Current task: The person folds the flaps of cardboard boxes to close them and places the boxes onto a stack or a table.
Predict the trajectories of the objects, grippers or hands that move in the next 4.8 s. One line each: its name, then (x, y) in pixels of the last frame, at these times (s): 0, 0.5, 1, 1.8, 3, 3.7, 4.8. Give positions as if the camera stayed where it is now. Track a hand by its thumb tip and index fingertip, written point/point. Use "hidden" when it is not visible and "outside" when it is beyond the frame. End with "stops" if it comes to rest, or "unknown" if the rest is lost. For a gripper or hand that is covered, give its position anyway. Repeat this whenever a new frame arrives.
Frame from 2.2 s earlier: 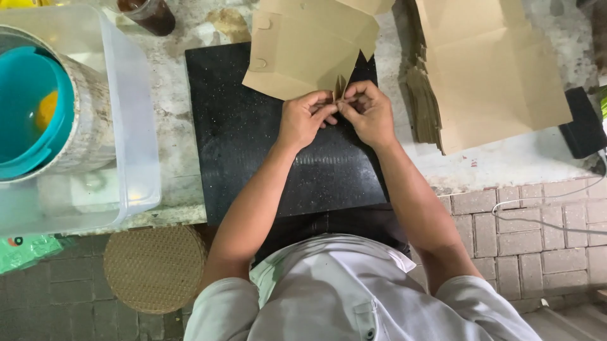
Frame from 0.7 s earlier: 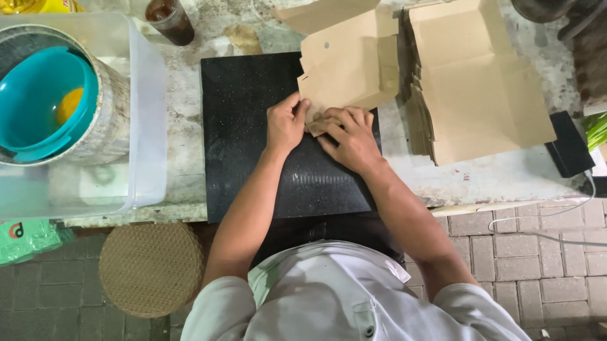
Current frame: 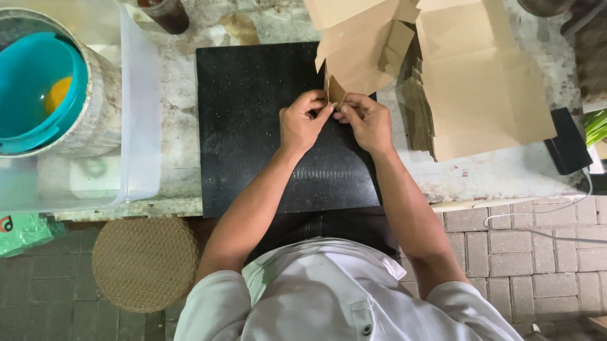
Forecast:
brown cardboard box: (365, 43) (369, 42) (331, 64) (302, 72) (296, 85) (332, 64) (354, 73)
left hand: (333, 107)/(327, 94) (333, 105)/(335, 101) (291, 102)/(283, 111) (349, 74)/(342, 64) (334, 99)/(339, 95) (316, 106)/(301, 90) (321, 107)/(325, 107)
right hand: (343, 106)/(343, 98) (337, 112)/(337, 102) (378, 96)/(401, 87) (340, 113)/(348, 84) (351, 95)/(345, 92) (360, 93)/(353, 91) (361, 94)/(364, 93)

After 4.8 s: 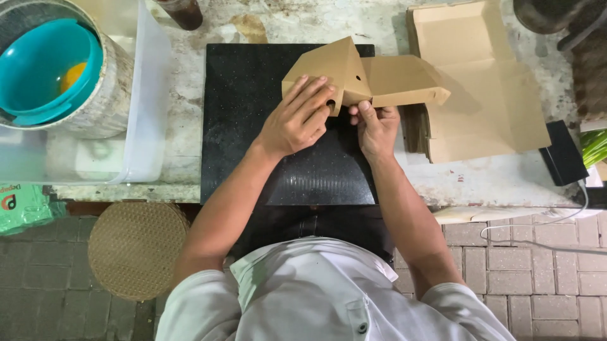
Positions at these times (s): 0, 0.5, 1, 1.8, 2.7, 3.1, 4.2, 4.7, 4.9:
brown cardboard box: (356, 81) (388, 108) (378, 99) (331, 115) (316, 87) (308, 92) (327, 116) (349, 109) (373, 112)
left hand: (322, 110)/(326, 111) (344, 110)/(348, 109) (338, 106)/(340, 110) (301, 96)/(303, 104) (352, 104)/(357, 102) (355, 108)/(356, 110) (301, 112)/(276, 102) (323, 118)/(335, 111) (336, 132)/(346, 119)
right hand: (363, 102)/(366, 101) (362, 107)/(364, 102) (375, 101)/(382, 97) (367, 103)/(359, 102) (377, 116)/(378, 106) (365, 115)/(366, 111) (373, 89)/(372, 82) (357, 124)/(361, 115) (336, 130)/(350, 111)

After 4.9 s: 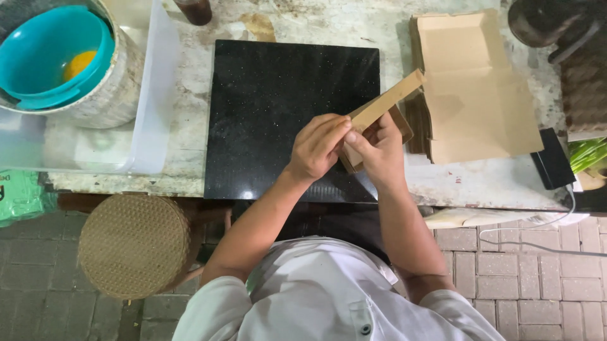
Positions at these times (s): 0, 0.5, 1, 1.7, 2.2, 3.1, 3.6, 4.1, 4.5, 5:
brown cardboard box: (381, 116) (376, 104) (378, 107) (343, 111) (338, 107) (331, 100) outside outside outside hidden
left hand: (345, 133)/(356, 121) (353, 133)/(347, 128) (352, 128)/(351, 124) (316, 116)/(318, 101) (310, 121)/(320, 105) (335, 140)/(316, 135) outside outside outside (465, 181)/(459, 157)
right hand: (343, 132)/(356, 114) (357, 129)/(364, 125) (354, 127)/(357, 122) (361, 140)/(369, 117) (332, 147)/(358, 117) (330, 161)/(340, 126) (365, 155)/(369, 141) (363, 158)/(360, 151) (371, 159)/(366, 156) (365, 150)/(368, 135)

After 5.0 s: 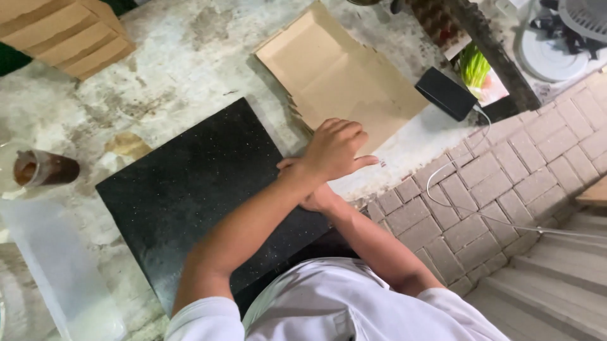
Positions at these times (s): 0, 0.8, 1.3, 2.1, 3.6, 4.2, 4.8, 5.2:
brown cardboard box: (340, 81) (345, 94) (343, 100) (342, 89) (234, 155) (206, 122) (192, 137) (193, 136)
left hand: (377, 159)/(362, 141) (363, 164)/(357, 176) (354, 151)/(353, 161) (371, 148)/(366, 126) (254, 209)/(257, 206) (249, 170)/(245, 171) (250, 170)/(244, 162) (249, 166)/(244, 156)
right hand: (286, 183)/(281, 168) (294, 186)/(292, 183) (295, 190)/(294, 186) (293, 182)/(291, 179) (288, 165)/(279, 148) (267, 138)/(267, 135) (254, 158)/(254, 144) (251, 164)/(255, 152)

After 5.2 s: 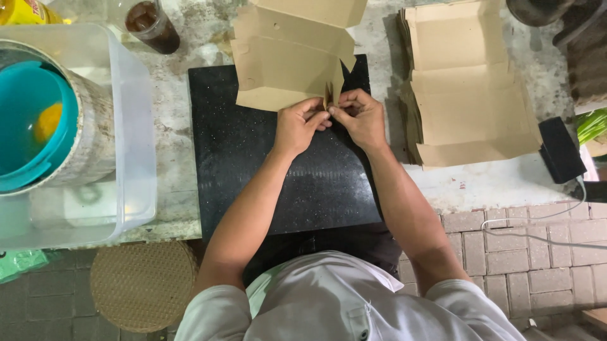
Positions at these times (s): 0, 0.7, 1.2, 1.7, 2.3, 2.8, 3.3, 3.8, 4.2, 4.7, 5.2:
brown cardboard box: (296, 49) (299, 54) (329, 50) (324, 45) (330, 46) (338, 39) (332, 43) (348, 42) (305, 45) (320, 60) (283, 74)
left hand: (330, 111)/(330, 98) (323, 107)/(326, 93) (282, 91)/(286, 81) (277, 84)/(278, 70) (291, 99)/(280, 67) (311, 107)/(298, 79) (316, 111)/(304, 82) (316, 107)/(307, 107) (267, 105)/(263, 103) (274, 92)/(257, 81) (319, 71)/(322, 67)
right hand: (326, 110)/(337, 99) (327, 115)/(337, 104) (373, 87)/(389, 70) (325, 119)/(322, 119) (316, 123)/(318, 119) (332, 104)/(332, 101) (324, 109)/(327, 101) (323, 122)/(312, 105) (353, 116)/(375, 111) (338, 97)/(379, 66) (344, 96)/(341, 89)

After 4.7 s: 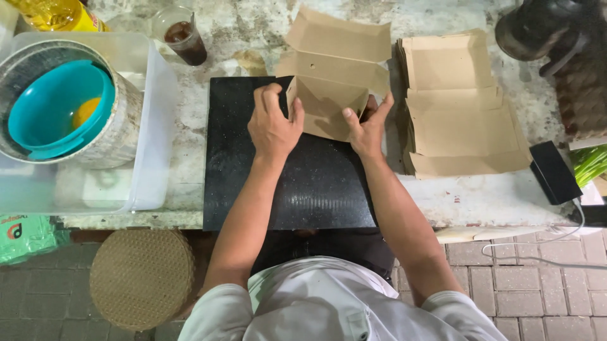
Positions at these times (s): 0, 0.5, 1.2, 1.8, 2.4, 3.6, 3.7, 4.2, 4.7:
brown cardboard box: (334, 78) (302, 87) (294, 100) (294, 101) (327, 78) (371, 111) (371, 112) (372, 111) (326, 111)
left hand: (293, 102)/(279, 90) (333, 85)/(335, 81) (331, 116)/(332, 110) (326, 114)/(329, 111) (297, 108)/(279, 84) (331, 115)/(330, 113) (332, 114)/(331, 113) (333, 113)/(334, 115) (275, 102)/(280, 86)
right hand: (348, 111)/(385, 87) (353, 108)/(351, 103) (334, 109)/(335, 116) (333, 112)/(330, 105) (351, 98)/(354, 87) (345, 108)/(350, 102) (347, 108)/(353, 102) (357, 108)/(370, 96) (358, 106)/(381, 88)

